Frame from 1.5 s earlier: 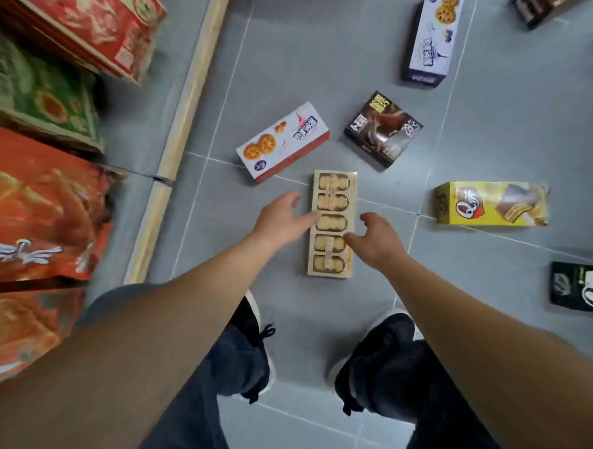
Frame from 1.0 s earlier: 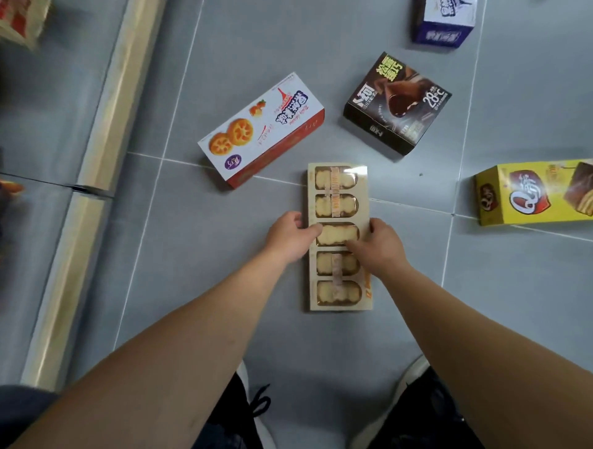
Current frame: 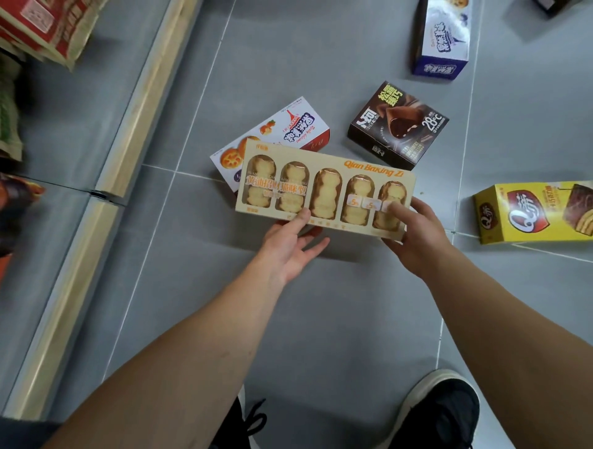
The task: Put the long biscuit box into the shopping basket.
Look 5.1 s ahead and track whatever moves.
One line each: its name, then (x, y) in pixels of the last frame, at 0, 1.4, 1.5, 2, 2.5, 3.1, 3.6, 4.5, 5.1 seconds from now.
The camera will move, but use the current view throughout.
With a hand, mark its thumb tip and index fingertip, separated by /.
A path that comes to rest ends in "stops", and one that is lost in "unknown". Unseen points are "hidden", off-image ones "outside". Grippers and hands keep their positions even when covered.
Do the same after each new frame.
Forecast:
long beige biscuit box: (325, 191) hidden hidden hidden hidden hidden outside outside outside

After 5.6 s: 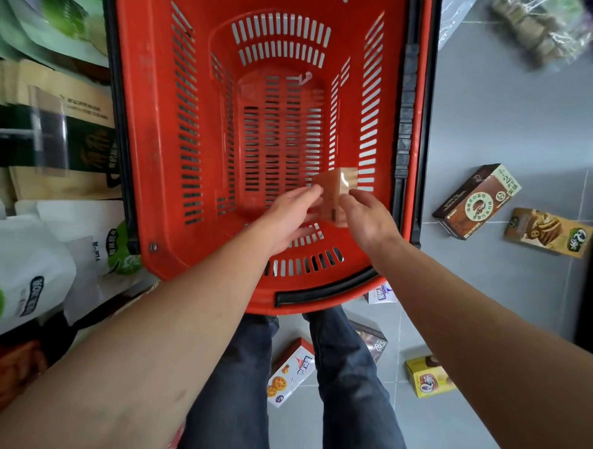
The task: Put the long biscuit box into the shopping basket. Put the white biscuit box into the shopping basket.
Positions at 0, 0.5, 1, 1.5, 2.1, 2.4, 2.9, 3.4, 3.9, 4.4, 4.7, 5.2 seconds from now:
white and red biscuit box: (290, 372) (290, 372) (290, 372) (290, 372) (290, 372) (290, 372) (290, 372) (289, 381) (300, 426) outside outside hidden
left hand: (320, 189)/(321, 191) (328, 280)/(325, 254) outside/(368, 410) outside outside (275, 436)/(271, 426) (267, 391)/(254, 379) (268, 398)/(267, 392) (267, 443)/(263, 429) outside outside unknown
right hand: (345, 193)/(350, 187) (381, 301)/(389, 271) outside/(464, 441) outside outside (301, 443)/(310, 420) (307, 375)/(321, 353) (306, 382)/(314, 369) (323, 429)/(336, 413) outside outside unknown

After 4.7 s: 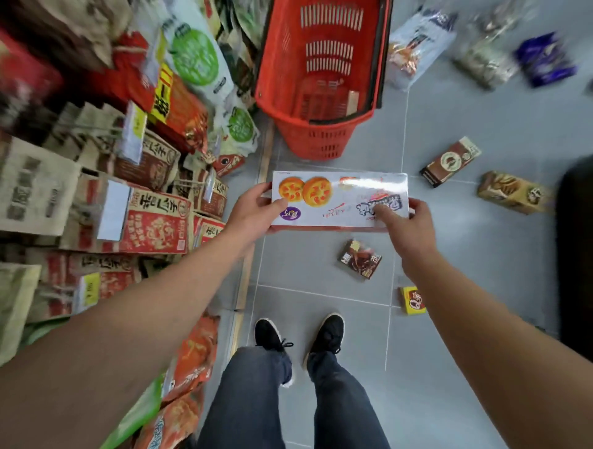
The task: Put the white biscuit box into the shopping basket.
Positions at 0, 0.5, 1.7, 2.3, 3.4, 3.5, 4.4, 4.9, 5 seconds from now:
white and red biscuit box: (340, 199) (319, 76) (301, 51) (322, 109) (330, 108) (331, 111) (337, 117) stops
left hand: (287, 200)/(284, 186) (259, 76)/(248, 62) (295, 52)/(289, 43) (319, 111)/(317, 107) (331, 108)/(322, 105) (329, 112)/(323, 110) (328, 120)/(331, 119) (332, 108)/(332, 110) (333, 106)/(331, 108)
right hand: (378, 204)/(398, 199) (359, 80)/(384, 82) (301, 60)/(306, 57) (321, 108)/(325, 107) (334, 106)/(333, 103) (331, 111)/(331, 107) (335, 111)/(335, 109) (341, 96)/(346, 97) (340, 95)/(344, 96)

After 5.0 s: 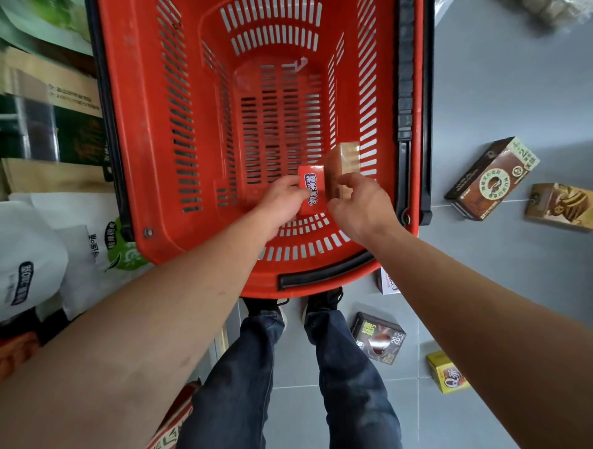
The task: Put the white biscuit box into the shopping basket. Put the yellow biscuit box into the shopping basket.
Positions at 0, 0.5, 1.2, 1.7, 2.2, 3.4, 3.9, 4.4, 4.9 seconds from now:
yellow biscuit box: (448, 372) (448, 372) (448, 372) (448, 372) (448, 372) (487, 381) outside outside outside
left hand: (312, 188)/(307, 178) (308, 209)/(301, 191) (396, 446)/(382, 388) outside outside (472, 394)/(464, 378) outside outside outside
right hand: (330, 192)/(336, 176) (349, 232)/(349, 202) outside/(470, 426) outside outside (481, 393)/(474, 388) outside outside outside

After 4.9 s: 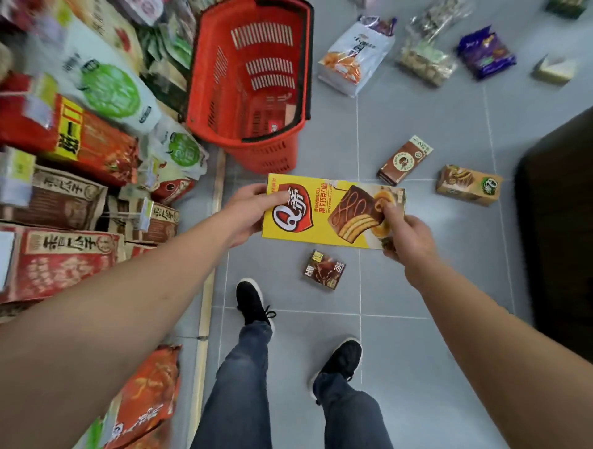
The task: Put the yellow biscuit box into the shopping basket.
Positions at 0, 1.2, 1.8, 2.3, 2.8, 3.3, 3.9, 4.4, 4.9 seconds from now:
yellow biscuit box: (334, 212) (201, 87) (216, 96) (243, 128) (260, 138) stops
left hand: (290, 198)/(288, 196) (164, 72)/(166, 83) (214, 86)/(204, 85) (243, 121)/(242, 122) (258, 136)/(259, 136) (259, 133)/(261, 136) (258, 130)/(260, 137) (251, 120)/(249, 123) (230, 97)/(230, 98)
right hand: (386, 203)/(383, 223) (232, 69)/(238, 92) (220, 105)/(229, 101) (244, 125)/(246, 131) (263, 130)/(266, 130) (265, 140)/(275, 131) (265, 140)/(273, 134) (261, 129)/(269, 126) (254, 114)/(263, 110)

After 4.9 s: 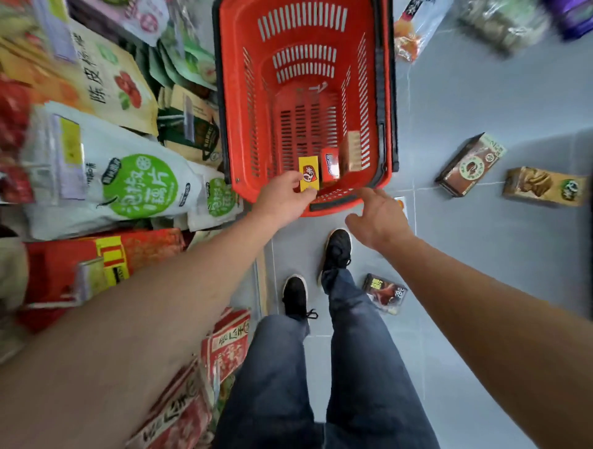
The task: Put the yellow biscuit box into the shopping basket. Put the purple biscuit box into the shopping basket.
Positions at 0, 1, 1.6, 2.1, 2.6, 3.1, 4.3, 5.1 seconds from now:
purple and white biscuit box: (401, 206) (401, 206) (401, 206) (401, 206) (398, 225) (409, 240) (484, 296) (283, 170)
left hand: (314, 190)/(304, 178) (452, 337)/(438, 300) (452, 288)/(439, 271) (402, 254)/(391, 240) (390, 228)/(385, 213) (390, 232)/(387, 223) (455, 286)/(431, 270) (239, 161)/(239, 153)
right hand: (353, 215)/(356, 195) (506, 390)/(522, 363) (482, 318)/(487, 301) (418, 278)/(424, 269) (397, 247)/(402, 253) (427, 250)/(425, 249) (537, 304)/(525, 300) (340, 176)/(341, 186)

